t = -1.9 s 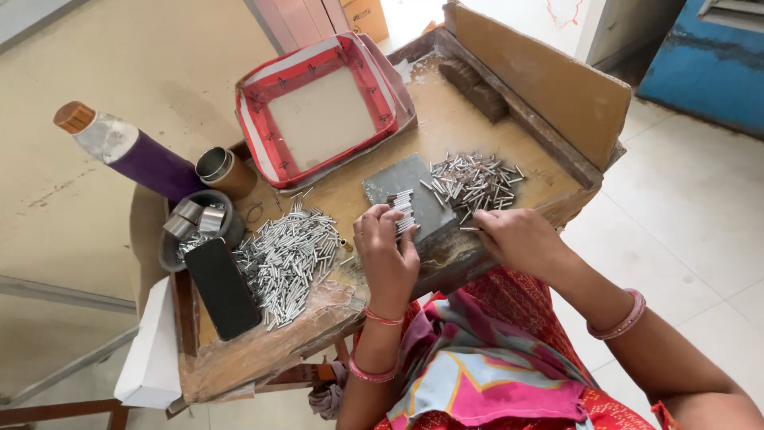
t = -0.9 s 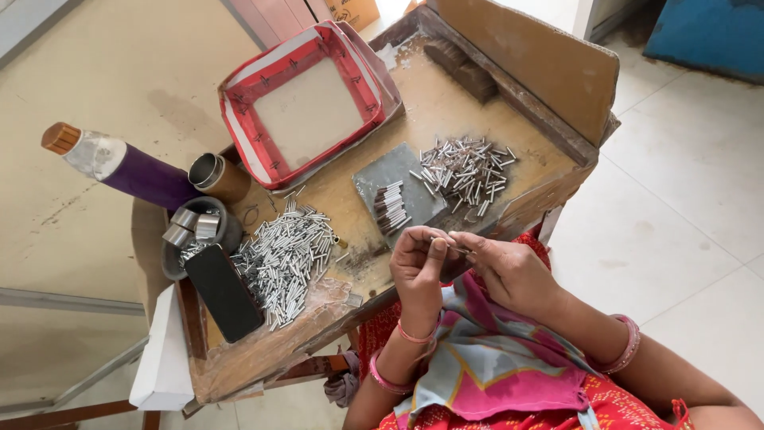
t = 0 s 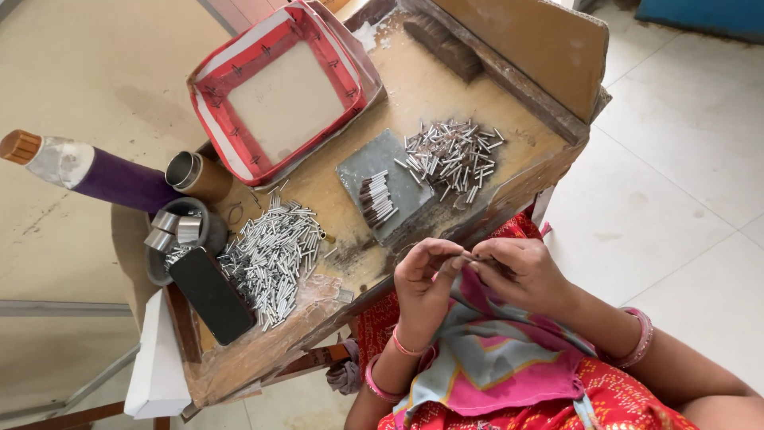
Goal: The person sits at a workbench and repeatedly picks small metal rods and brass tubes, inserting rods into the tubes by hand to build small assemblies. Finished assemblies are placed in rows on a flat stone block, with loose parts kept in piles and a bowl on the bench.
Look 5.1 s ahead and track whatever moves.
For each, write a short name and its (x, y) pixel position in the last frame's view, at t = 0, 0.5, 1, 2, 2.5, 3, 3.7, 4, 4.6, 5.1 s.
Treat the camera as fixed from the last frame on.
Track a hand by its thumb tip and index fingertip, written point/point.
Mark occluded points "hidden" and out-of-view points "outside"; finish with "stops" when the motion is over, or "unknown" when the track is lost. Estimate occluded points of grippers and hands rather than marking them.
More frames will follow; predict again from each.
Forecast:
small metal tube with bristles: hidden hidden hidden (471, 186) (456, 196) (439, 227) (462, 244) (452, 249) (483, 261) (474, 268)
small dark hand tool: hidden hidden hidden hidden (485, 193) (493, 218) (505, 255) (511, 272) (517, 272) (518, 276)
left hand: (459, 259)/(459, 252) (468, 261)/(466, 252) (468, 259)/(466, 254) (403, 200)/(398, 196) (446, 209)/(450, 190) (430, 220)/(430, 220) (466, 243)/(462, 241) (452, 247)/(450, 246) (470, 255)/(469, 253) (468, 263)/(471, 263)
right hand: (478, 268)/(477, 255) (478, 268)/(476, 260) (486, 271)/(481, 263) (484, 194)/(487, 182) (465, 198)/(462, 193) (463, 237)/(443, 218) (483, 255)/(464, 232) (491, 265)/(477, 253) (493, 265)/(495, 260) (492, 284)/(491, 282)

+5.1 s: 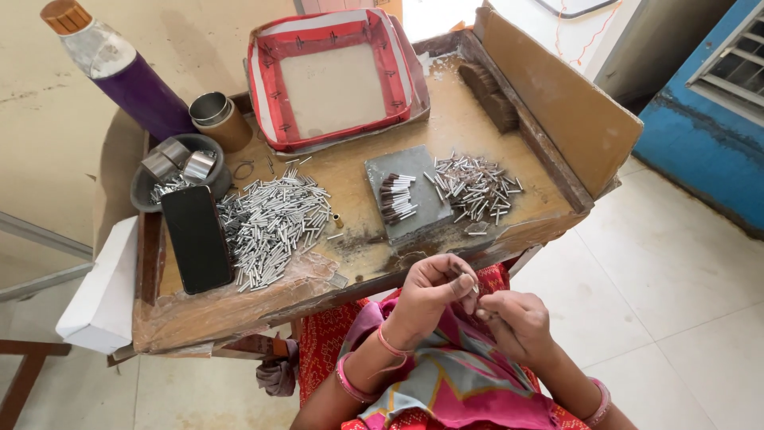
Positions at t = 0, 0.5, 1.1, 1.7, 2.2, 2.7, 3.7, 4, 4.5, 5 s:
small metal tube with bristles: (474, 287) (482, 295) (481, 293) (485, 289) (483, 284) (485, 282) (485, 280) (484, 276) (492, 278) (494, 284)
left hand: (470, 281)/(472, 282) (476, 290)/(475, 288) (482, 294)/(474, 296) (486, 294)/(478, 293) (485, 288)/(477, 289) (485, 285)/(476, 286) (487, 282)/(478, 279) (484, 278)/(476, 277) (488, 284)/(486, 287) (493, 290)/(491, 290)
right hand: (483, 308)/(484, 305) (485, 299)/(485, 292) (468, 322)/(468, 318) (469, 318)/(466, 313) (470, 312)/(465, 306) (470, 311)/(468, 306) (468, 310)/(468, 306) (481, 296)/(479, 299) (490, 300)/(486, 297) (495, 302)/(488, 294)

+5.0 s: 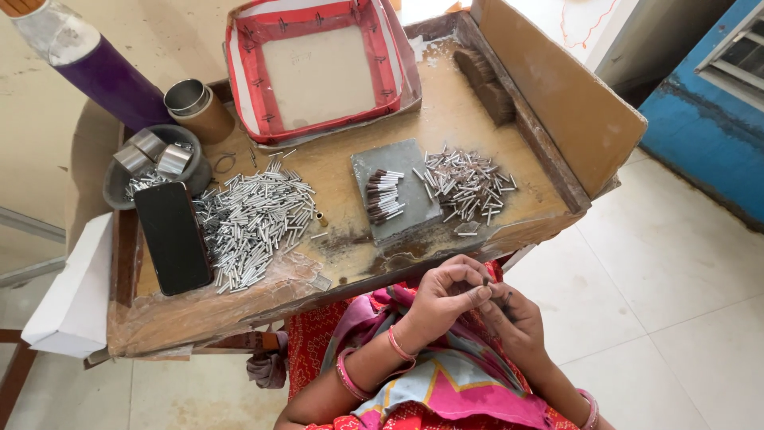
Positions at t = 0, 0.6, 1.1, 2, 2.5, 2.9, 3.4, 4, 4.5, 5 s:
small dark hand tool: (506, 311) (503, 308) (501, 307) (505, 306) (512, 309) (514, 309) (512, 313) (515, 309) (508, 306) (447, 229)
left hand: (485, 293)/(484, 293) (490, 292)/(488, 288) (487, 286)/(480, 287) (486, 282)/(481, 286) (493, 295)/(491, 287) (491, 296)/(484, 290) (487, 292)/(482, 288) (487, 296)/(478, 289) (476, 288)/(471, 279) (391, 234)/(388, 218)
right hand: (487, 303)/(481, 294) (491, 304)/(483, 298) (483, 304)/(479, 303) (485, 297)/(482, 295) (497, 305)/(488, 305) (494, 302)/(488, 298) (495, 306)/(490, 301) (496, 303)/(489, 301) (485, 296)/(484, 297) (429, 220)/(423, 210)

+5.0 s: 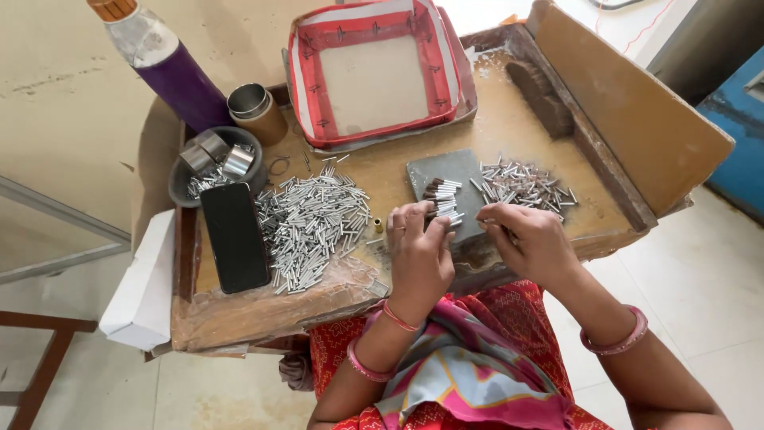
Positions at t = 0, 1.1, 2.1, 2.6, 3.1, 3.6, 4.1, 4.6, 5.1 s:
bunch of bristle-tipped metal tubes: (443, 202) (443, 202) (445, 200) (447, 197) (449, 199) (450, 205) (451, 205) (454, 208) (456, 211)
small dark hand tool: (509, 234) (491, 219) hidden hidden hidden hidden hidden hidden hidden
left hand: (450, 237)/(448, 221) (444, 234)/(441, 225) (446, 239)/(442, 224) (447, 237)/(444, 224) (446, 235)/(442, 223) (448, 233)/(441, 207) (448, 233)/(441, 211) (448, 234)/(433, 197) (448, 234)/(440, 205)
right hand: (489, 225)/(484, 214) (475, 220)/(474, 212) (467, 218)/(463, 208) (456, 213)/(453, 199) (458, 203)/(456, 195) (459, 203)/(456, 192) (456, 193)/(453, 181) (464, 206)/(466, 197) (457, 189)/(457, 172)

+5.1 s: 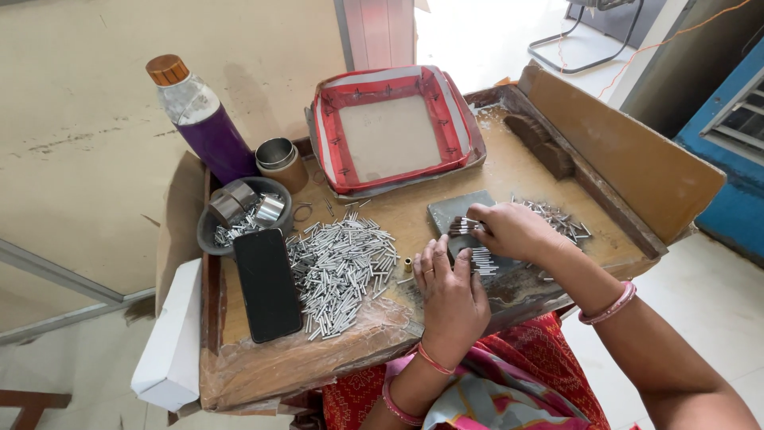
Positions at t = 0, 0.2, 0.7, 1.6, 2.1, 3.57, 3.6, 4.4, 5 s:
small metal tube with bristles: hidden hidden hidden (525, 223) (502, 218) (507, 248) (507, 248) (535, 298) (529, 307)
small dark hand tool: hidden hidden hidden (534, 252) (514, 244) hidden hidden (565, 310) (556, 323)
left hand: (476, 277)/(466, 249) (478, 276)/(466, 248) (484, 278)/(462, 244) (486, 253)/(478, 233) (483, 229)/(479, 217) (495, 244)/(496, 244) (493, 243)/(495, 244) (529, 299)/(533, 296) (518, 296)/(518, 297)
right hand: (475, 234)/(473, 218) (481, 242)/(480, 233) (479, 232)/(480, 223) (539, 219)/(518, 229) (524, 211)/(504, 219) (534, 265)/(520, 248) (535, 267)/(519, 248) (540, 304)/(540, 296) (535, 314)/(540, 308)

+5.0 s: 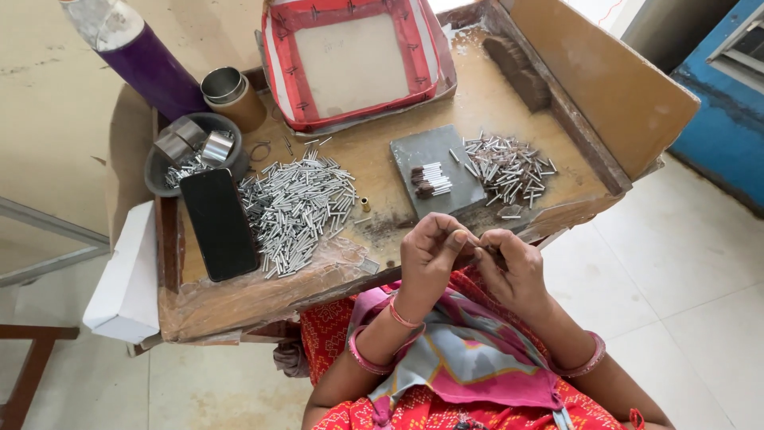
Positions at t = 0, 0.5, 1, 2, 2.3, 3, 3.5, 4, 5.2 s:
small metal tube with bristles: (456, 158) (456, 158) (451, 153) (481, 239) (487, 248) (498, 267) (497, 270) (498, 275) hidden
small dark hand tool: (498, 257) (501, 255) hidden hidden hidden (525, 280) (524, 284) (522, 287) (542, 237)
left hand: (462, 231)/(462, 232) (470, 237)/(467, 232) (444, 202)/(439, 188) (473, 232)/(471, 232) (485, 243)/(478, 245) (488, 263)/(488, 259) (491, 269)/(492, 263) (494, 268)/(489, 265) unknown
right hand: (480, 249)/(484, 242) (481, 248)/(483, 242) (459, 155)/(467, 157) (498, 254)/(484, 221) (491, 258)/(487, 219) (497, 270)/(507, 265) (498, 284)/(502, 279) (500, 278)/(505, 273) (520, 227)/(521, 219)

